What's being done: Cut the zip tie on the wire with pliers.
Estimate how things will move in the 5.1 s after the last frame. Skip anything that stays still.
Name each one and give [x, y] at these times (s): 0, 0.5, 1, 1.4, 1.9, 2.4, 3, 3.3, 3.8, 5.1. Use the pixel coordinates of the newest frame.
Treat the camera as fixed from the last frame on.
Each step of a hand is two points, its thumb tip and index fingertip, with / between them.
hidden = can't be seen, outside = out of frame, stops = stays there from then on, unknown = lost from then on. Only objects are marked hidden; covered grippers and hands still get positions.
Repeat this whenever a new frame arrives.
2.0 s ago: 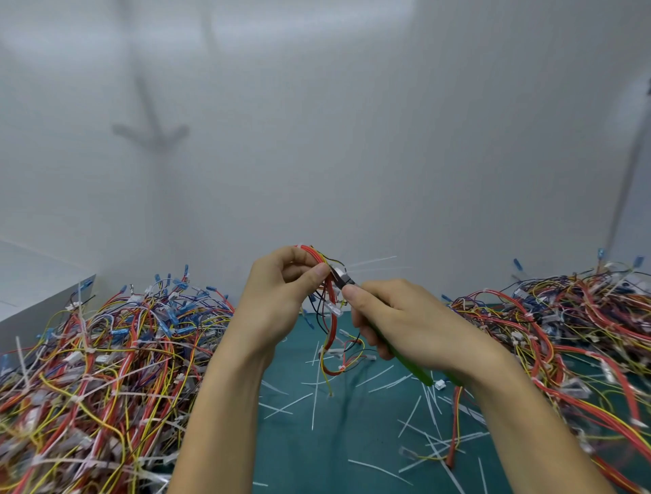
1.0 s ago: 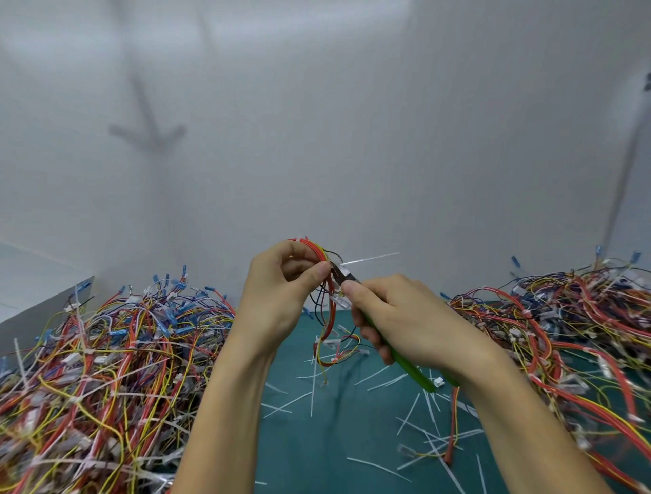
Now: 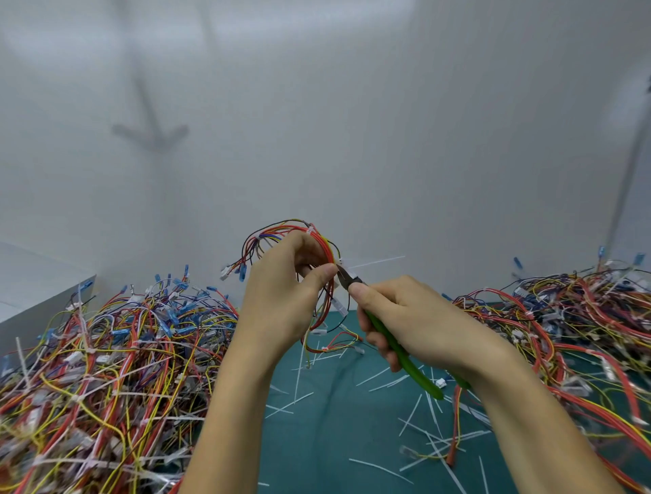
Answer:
green-handled cutting pliers: [384, 329] [380, 320] [378, 321] [380, 326] [376, 329] [400, 299] [385, 281] [381, 281] [375, 295] [379, 290]
red multicolored wire harness: [315, 240] [311, 238] [309, 239] [312, 239] [314, 239] [313, 239] [321, 252] [322, 252] [305, 252] [311, 239]
left hand: [334, 266]/[330, 262] [331, 255]/[324, 256] [329, 258]/[323, 257] [329, 261]/[325, 259] [331, 266]/[326, 262] [329, 258]/[325, 254] [331, 267]/[330, 254] [340, 263]/[326, 259] [323, 252]/[303, 245] [331, 254]/[313, 247]
right hand: [350, 281]/[365, 331] [339, 268]/[356, 313] [339, 268]/[355, 314] [341, 272]/[356, 323] [341, 276]/[353, 330] [364, 263]/[369, 292] [350, 278]/[360, 278] [347, 276]/[356, 279] [338, 274]/[357, 294] [341, 264]/[364, 302]

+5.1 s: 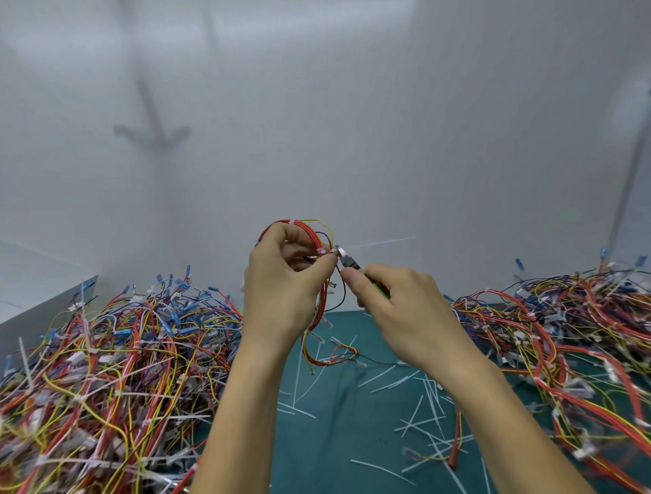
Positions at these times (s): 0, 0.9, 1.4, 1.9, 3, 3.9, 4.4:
green-handled cutting pliers: [381, 291] [382, 293] [401, 278] [397, 278] [405, 272] [383, 286] [384, 290]
red multicolored wire harness: [313, 240] [314, 238] [327, 252] [345, 250] [360, 262] [338, 275] [330, 280]
left hand: [333, 255]/[316, 248] [333, 254]/[318, 246] [327, 237]/[323, 236] [324, 247]/[328, 233] [344, 244]/[370, 288] [343, 273]/[342, 265] [338, 270]/[333, 259]
right hand: [344, 265]/[367, 303] [344, 262]/[367, 308] [360, 255]/[365, 281] [350, 269]/[357, 282] [367, 255]/[367, 264] [351, 266]/[368, 291] [351, 287]/[372, 288]

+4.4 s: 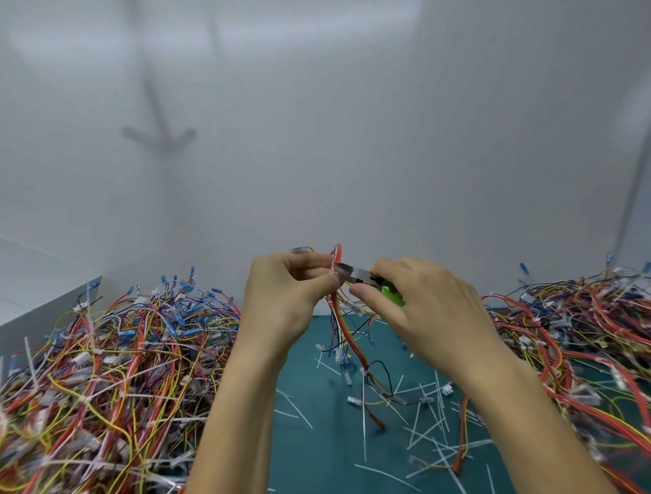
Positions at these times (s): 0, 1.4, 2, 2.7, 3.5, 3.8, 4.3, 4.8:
green-handled cutting pliers: [391, 294] [396, 295] [398, 295] [399, 296] [411, 284] [402, 286] [411, 291] [411, 298]
red multicolored wire harness: [336, 283] [338, 285] [339, 284] [341, 284] [325, 285] [323, 283] [321, 284] [318, 283]
left hand: [344, 273]/[338, 263] [349, 277]/[345, 265] [351, 277]/[346, 266] [353, 278]/[349, 266] [324, 261]/[322, 253] [318, 258]/[320, 250] stops
right hand: [358, 291]/[377, 292] [362, 290]/[380, 295] [365, 289]/[380, 295] [361, 286]/[376, 299] [370, 263]/[386, 293] [359, 286]/[367, 294] [376, 297]/[393, 271] [417, 311]/[413, 284]

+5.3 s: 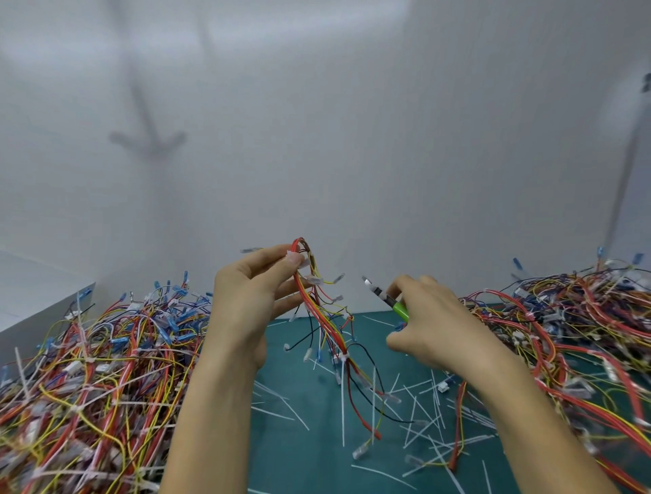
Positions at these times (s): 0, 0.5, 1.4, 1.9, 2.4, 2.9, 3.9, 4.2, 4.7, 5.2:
green-handled cutting pliers: [402, 311] [381, 294] [422, 283] [399, 304] [393, 321] [393, 325] [379, 334] [378, 335] [382, 337] [385, 332]
red multicolored wire harness: [303, 285] [319, 270] [312, 247] [293, 247] [288, 250] stops
left hand: [299, 253]/[303, 248] [309, 252]/[305, 242] [362, 281]/[357, 279] [341, 264]/[343, 260] [335, 263]/[336, 260] [333, 278]/[336, 273] [323, 271]/[332, 269] [321, 275]/[330, 269] [325, 286]/[331, 272] [326, 279]/[333, 269]
right hand: [388, 335]/[388, 301] [339, 301]/[344, 298] [397, 237]/[389, 251] [374, 244]/[367, 285] [348, 275]/[365, 317] [343, 282]/[352, 320] [339, 280]/[358, 329] stops

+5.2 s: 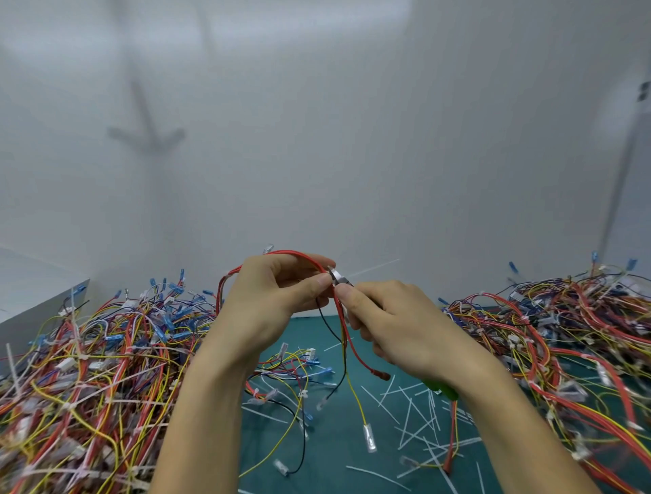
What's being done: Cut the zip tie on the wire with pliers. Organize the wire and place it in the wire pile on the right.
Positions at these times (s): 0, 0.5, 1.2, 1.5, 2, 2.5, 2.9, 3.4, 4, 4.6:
green-handled cutting pliers: [387, 332] [390, 332] [390, 330] [401, 342] [413, 390] [413, 398] stops
red multicolored wire harness: [288, 254] [287, 251] [281, 254] [281, 261] [273, 263] [286, 261] [338, 281] [363, 265] [328, 302] [382, 304]
left hand: [325, 279]/[331, 269] [323, 276]/[332, 265] [320, 277]/[326, 266] [322, 290]/[331, 276] [316, 292]/[331, 279] [325, 297]/[347, 297] [366, 359]/[378, 383] [338, 318]/[375, 305] [340, 273]/[367, 275] [381, 333]/[380, 327]
right hand: [337, 282]/[360, 329] [337, 283]/[360, 330] [341, 281]/[353, 323] [359, 292]/[375, 330] [372, 369]/[385, 348] [359, 346]/[374, 345] [361, 250]/[328, 282] [376, 269]/[355, 248] [391, 319]/[361, 309] [393, 247]/[375, 247]

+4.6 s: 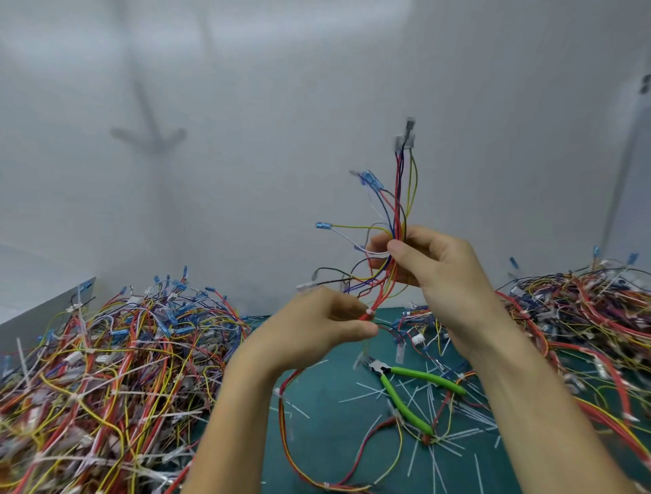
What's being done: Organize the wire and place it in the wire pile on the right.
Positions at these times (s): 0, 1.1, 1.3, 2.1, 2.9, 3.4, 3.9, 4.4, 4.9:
red multicolored wire harness: [378, 297] [378, 287] [380, 284] [384, 282] [398, 279] [413, 277] [393, 271] [393, 278] [369, 282]
left hand: [378, 326]/[377, 320] [301, 208]/[303, 210] [272, 183]/[309, 206] [343, 214]/[322, 193] [294, 225]/[303, 228] [341, 276]/[340, 274] [307, 237]/[323, 228] [355, 262]/[363, 265] [377, 275]/[380, 276]
right hand: [389, 241]/[371, 242] [377, 236]/[371, 224] [383, 231]/[380, 217] [384, 228]/[388, 217] [408, 219]/[392, 211] [427, 210]/[409, 205] [419, 215]/[397, 212] [409, 224]/[395, 219] [382, 239]/[377, 227]

